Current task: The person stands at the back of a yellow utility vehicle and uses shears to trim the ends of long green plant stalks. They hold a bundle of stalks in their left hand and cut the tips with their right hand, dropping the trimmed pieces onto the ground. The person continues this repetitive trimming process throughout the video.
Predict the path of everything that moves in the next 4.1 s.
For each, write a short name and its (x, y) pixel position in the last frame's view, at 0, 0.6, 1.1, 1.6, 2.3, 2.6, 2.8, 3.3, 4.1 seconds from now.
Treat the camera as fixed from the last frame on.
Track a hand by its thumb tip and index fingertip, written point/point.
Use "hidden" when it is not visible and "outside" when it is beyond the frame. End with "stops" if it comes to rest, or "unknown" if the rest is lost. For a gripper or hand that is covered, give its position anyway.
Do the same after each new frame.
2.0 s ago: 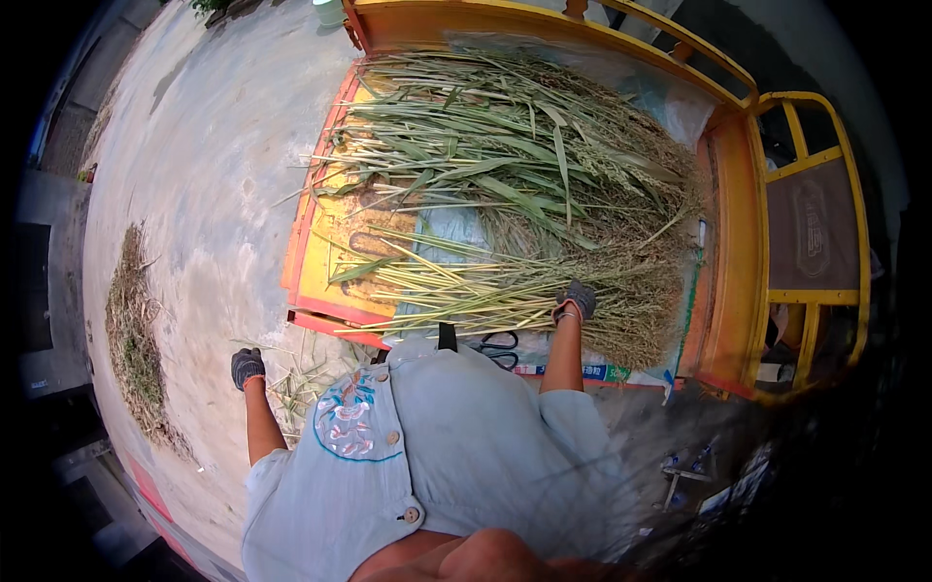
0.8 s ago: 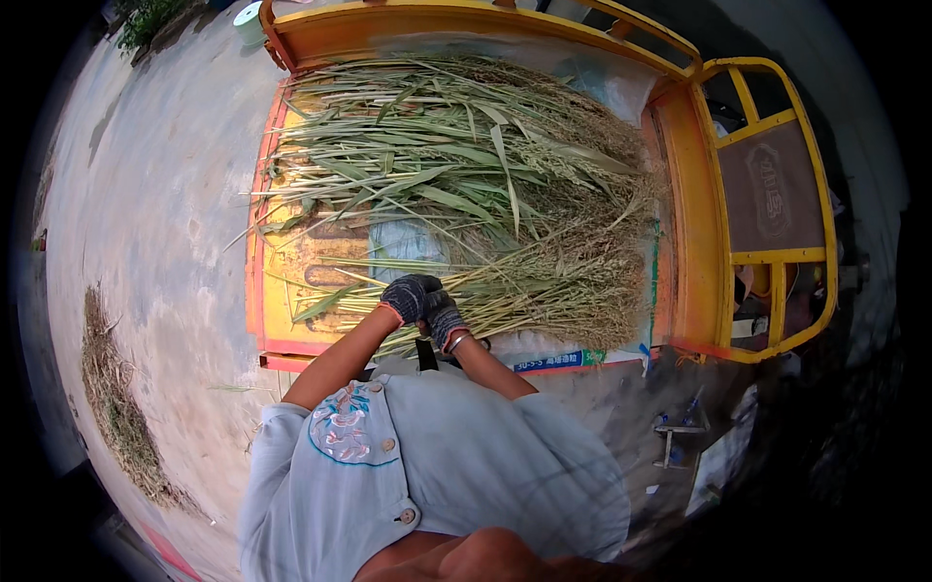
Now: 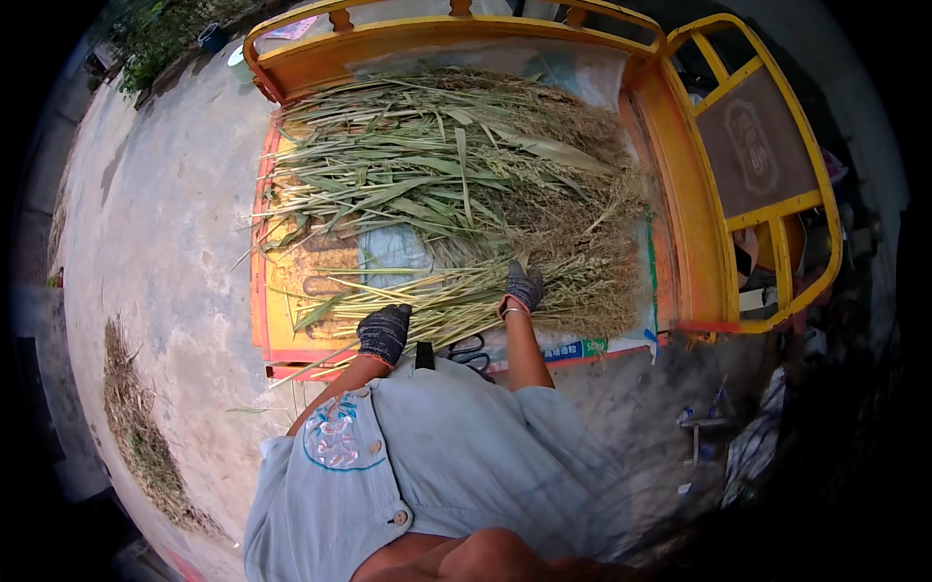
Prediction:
green stalk with seed head: (459, 303) (479, 304) (460, 305) hidden hidden hidden hidden hidden hidden
green stalk with seed head: hidden hidden hidden hidden (428, 282) (440, 294) (437, 300) (421, 303) hidden
green leaf: hidden (455, 280) (392, 305) (210, 384) hidden hidden hidden hidden hidden
left hand: (406, 317)/(407, 314) (440, 327)/(442, 336) (360, 359)/(363, 366) (221, 424)/(195, 429) (418, 288)/(411, 278) (430, 301)/(427, 306) (409, 315)/(407, 325) (395, 320)/(395, 327) (239, 431)/(234, 442)
right hand: (515, 261)/(523, 269) (522, 269)/(510, 269) (535, 267)/(530, 266) (498, 239)/(511, 237) (444, 266)/(440, 271) (456, 275)/(450, 282) (455, 278)/(457, 283) (453, 273)/(441, 282) (466, 228)/(474, 228)

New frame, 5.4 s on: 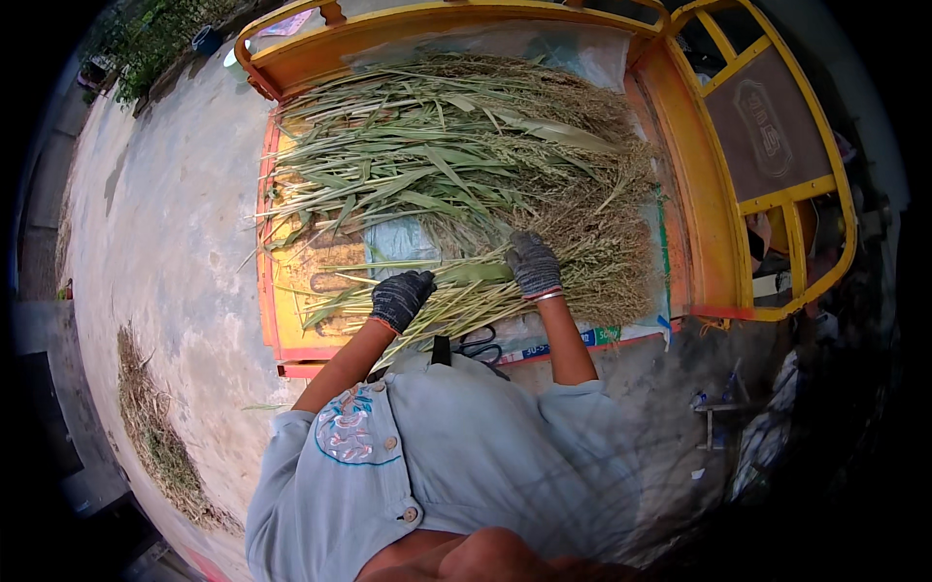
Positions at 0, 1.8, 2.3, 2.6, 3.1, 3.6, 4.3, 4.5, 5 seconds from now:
green stalk with seed head: (473, 272) (477, 308) (435, 323) hidden hidden hidden hidden hidden hidden
green stalk with seed head: hidden hidden hidden (440, 221) (439, 281) (441, 297) (472, 294) (452, 291) (451, 308)
green leaf: (473, 272) (347, 337) (261, 383) hidden hidden hidden hidden hidden hidden
long broad green leaf: hidden hidden hidden (476, 178) (534, 183) (507, 217) (467, 268) (427, 254) (314, 269)
left hand: (432, 288)/(426, 277) (334, 363)/(332, 366) (273, 405)/(266, 410) (307, 372)/(303, 374) (399, 293)/(391, 274) (383, 331)/(381, 323) (461, 311)/(455, 317) (410, 313)/(409, 331) (309, 346)/(306, 355)
right hand: (514, 251)/(519, 237) (556, 256)/(551, 259) (456, 234)/(455, 238) (455, 203)/(450, 210) (449, 255)/(444, 264) (496, 242)/(491, 251) (517, 252)/(504, 253) (504, 239)/(495, 243) (544, 236)/(532, 235)

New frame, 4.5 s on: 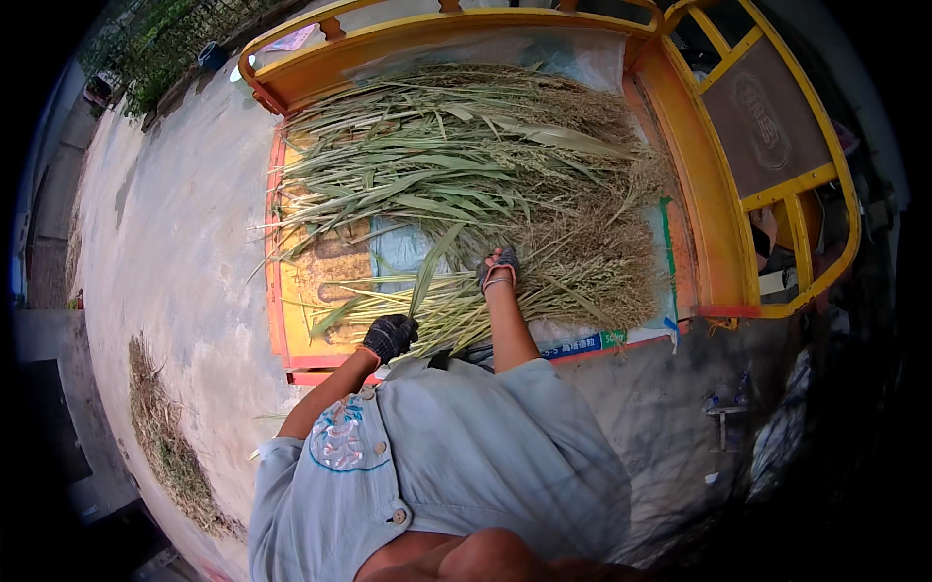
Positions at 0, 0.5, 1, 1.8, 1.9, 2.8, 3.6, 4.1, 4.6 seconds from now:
black-handled shears: (482, 356) (482, 356) (482, 356) (482, 356) (479, 358) (373, 408) (314, 412) (449, 425) (459, 359)
green stalk with seed head: (459, 298) (460, 316) (419, 331) (397, 311) (399, 317) (371, 322) (401, 328) hidden hidden
long broad green leaf: (433, 262) (322, 278) (294, 318) stops
left hand: (414, 319)/(414, 337) (317, 352)/(315, 361) (238, 384)/(239, 382) (281, 394)/(283, 394) (285, 391)/(288, 394) (289, 385)/(291, 385) (294, 391)/(295, 389) (305, 378)/(299, 381) (330, 378)/(324, 381)
right hand: (510, 246)/(501, 250) (549, 242)/(537, 242) (543, 229)/(533, 232) (518, 289)/(515, 298) (504, 343)/(510, 342) (397, 421)/(396, 399) (342, 407)/(347, 396) (476, 391)/(479, 385) (479, 345)/(482, 342)

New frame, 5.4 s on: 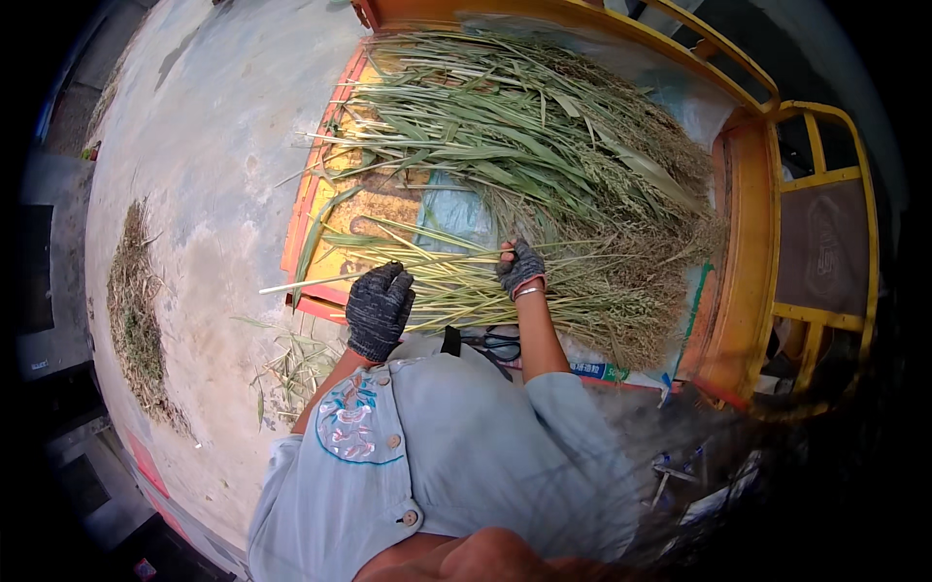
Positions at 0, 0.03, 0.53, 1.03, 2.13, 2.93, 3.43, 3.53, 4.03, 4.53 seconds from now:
green stalk with seed head: (459, 260) (463, 261) (478, 292) (459, 293) (452, 292) (443, 296) (453, 295) (455, 294) (439, 292) (446, 299)
left hand: (409, 293)/(408, 276) (425, 292)/(425, 271) (468, 297)/(460, 293) (412, 321)/(403, 315) (383, 319)/(384, 312) (381, 325)/(387, 323) (391, 317)/(392, 317) (387, 317)/(385, 315) (315, 317)/(310, 313) (350, 332)/(343, 331)
right hand: (519, 238)/(516, 241) (519, 243)/(515, 245) (551, 257)/(543, 259) (553, 256)/(548, 251) (576, 244)/(572, 244) (583, 236)/(575, 234) (585, 237)/(576, 242) (586, 240)/(577, 244) (591, 245)/(585, 241) (588, 248)/(583, 240)

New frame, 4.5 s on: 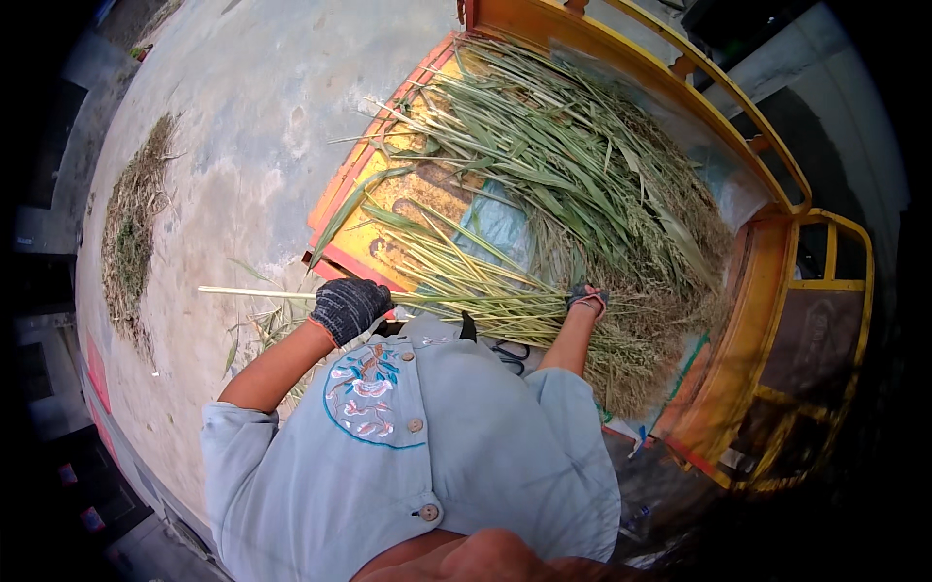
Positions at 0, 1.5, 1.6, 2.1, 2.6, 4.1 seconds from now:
black-handled shears: (507, 355) hidden hidden hidden hidden (483, 374)
pale stalks with dry leaf: hidden (526, 215) (532, 223) (493, 250) (470, 240) (469, 233)
left hand: (383, 306)/(374, 303) (317, 295)/(309, 299) (319, 283)/(312, 285) (451, 262)/(453, 242) (379, 241)/(373, 219) (335, 195)/(339, 196)
right hand: (607, 292)/(603, 284) (573, 231)/(565, 228) (579, 234)/(570, 232) (580, 269)/(570, 268) (585, 266)/(576, 267) (495, 380)/(502, 376)

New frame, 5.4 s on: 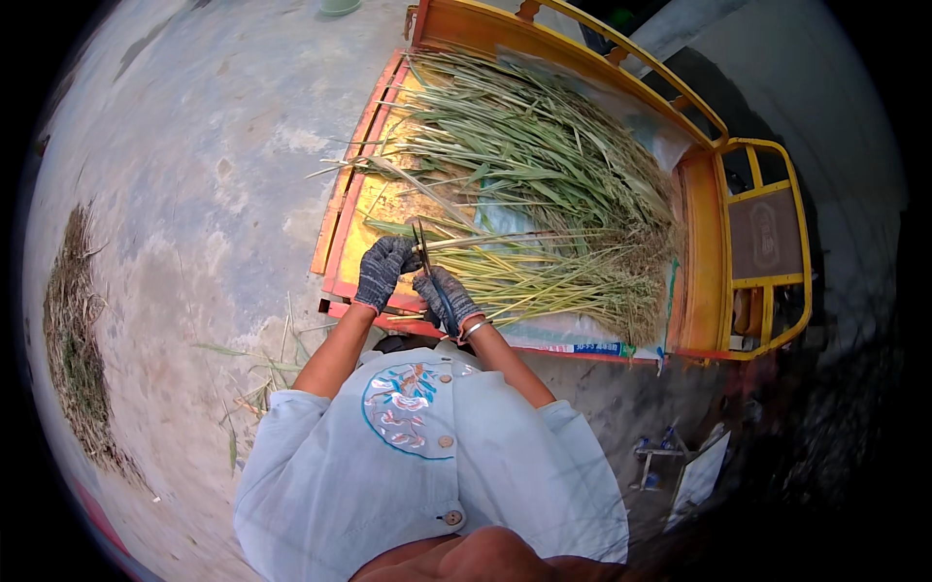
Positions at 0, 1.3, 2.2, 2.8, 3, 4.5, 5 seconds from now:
black-handled shears: (430, 274) (494, 294) (468, 300) (480, 315) (513, 279) (451, 322) (447, 310)
left hand: (401, 244)/(409, 243) (420, 262)/(414, 256) (435, 287)/(426, 268) (426, 278)/(420, 277) (433, 285)/(427, 283) (420, 291)/(414, 283) (415, 296)/(407, 293)
right hand: (415, 283)/(421, 283) (482, 298)/(483, 301) (453, 301)/(465, 304) (469, 320)/(475, 319) (499, 275)/(502, 279) (444, 335)/(450, 323) (437, 327)/(449, 321)

